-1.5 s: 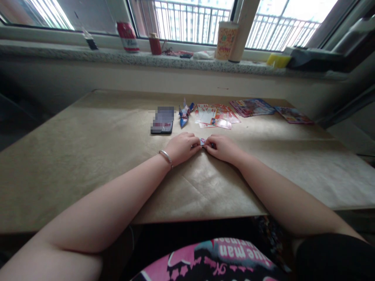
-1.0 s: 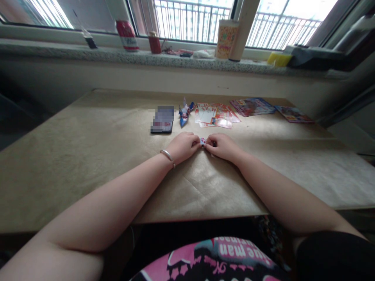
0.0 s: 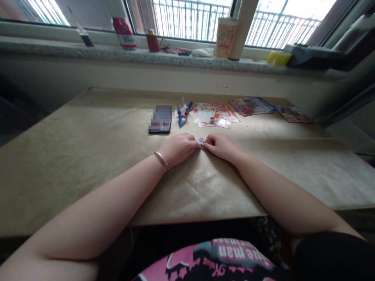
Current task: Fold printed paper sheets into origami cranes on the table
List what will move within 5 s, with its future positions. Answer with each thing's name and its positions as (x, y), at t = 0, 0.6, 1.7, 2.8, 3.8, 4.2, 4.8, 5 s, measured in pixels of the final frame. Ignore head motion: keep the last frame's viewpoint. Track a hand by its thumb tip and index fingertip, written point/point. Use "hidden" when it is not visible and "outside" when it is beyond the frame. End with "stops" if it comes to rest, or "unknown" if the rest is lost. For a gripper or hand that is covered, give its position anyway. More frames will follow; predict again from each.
right hand: (203, 145)/(208, 148) (206, 147)/(202, 149) (207, 148)/(203, 149) (210, 149)/(205, 150) (214, 149)/(210, 151) (211, 150)/(207, 152) stops

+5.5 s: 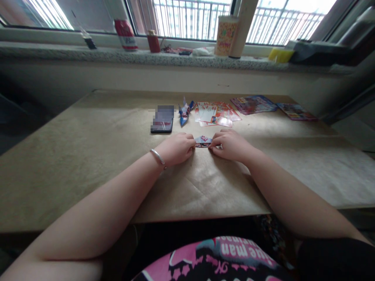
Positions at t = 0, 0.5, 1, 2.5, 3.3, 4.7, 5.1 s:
left hand: (192, 148)/(193, 149) (198, 150)/(201, 150) (197, 145)/(197, 144) (195, 145)/(202, 142) (199, 147)/(197, 147) (201, 145)/(198, 147) (200, 144)/(196, 148)
right hand: (212, 148)/(210, 149) (210, 146)/(208, 147) (210, 148)/(202, 149) (208, 146)/(203, 144) (204, 148)/(204, 148) (204, 145)/(205, 147) (205, 143)/(208, 146)

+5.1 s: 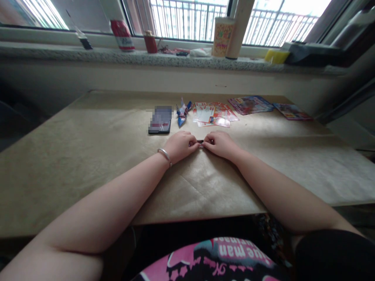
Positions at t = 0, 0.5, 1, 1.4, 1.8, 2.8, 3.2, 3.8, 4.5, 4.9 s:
left hand: (198, 144)/(194, 148) (199, 145)/(196, 144) (196, 145)/(198, 147) (195, 146)/(198, 148) (195, 146)/(200, 149) (193, 147)/(195, 150) (190, 149)/(190, 153) (195, 149)/(196, 150) (195, 150)/(199, 150) (192, 151)/(189, 153)
right hand: (203, 143)/(206, 146) (203, 145)/(205, 146) (204, 145)/(203, 147) (204, 146)/(203, 147) (204, 146)/(203, 147) (207, 147)/(203, 148) (207, 146)/(203, 148) (207, 147)/(202, 149) (212, 147)/(207, 150) (212, 147)/(207, 150)

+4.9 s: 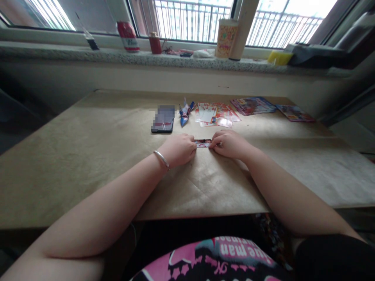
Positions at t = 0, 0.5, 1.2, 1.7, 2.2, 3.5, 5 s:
left hand: (194, 150)/(191, 152) (194, 148)/(193, 150) (199, 146)/(200, 146) (200, 145)/(199, 146) (198, 141)/(199, 142) (198, 143)/(200, 143) (197, 145)/(196, 147)
right hand: (214, 147)/(209, 149) (213, 147)/(209, 147) (206, 145)/(204, 145) (206, 144)/(203, 145) (205, 139)/(203, 141) (206, 144)/(206, 144) (208, 146)/(208, 146)

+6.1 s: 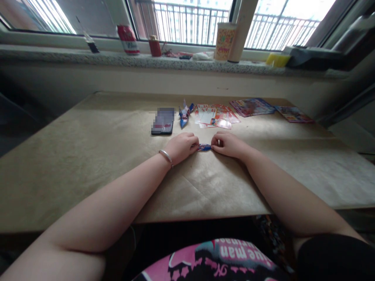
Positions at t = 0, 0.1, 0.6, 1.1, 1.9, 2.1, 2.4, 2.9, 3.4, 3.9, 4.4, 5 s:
right hand: (213, 147)/(212, 147) (213, 147)/(213, 147) (217, 144)/(217, 146) (210, 143)/(210, 145) (206, 145)/(205, 142) (208, 141)/(205, 143) (206, 142)/(203, 144) (205, 145)/(204, 146) (206, 146)/(204, 147) (204, 148)/(203, 147) (204, 150)/(203, 149) (208, 144)/(206, 145)

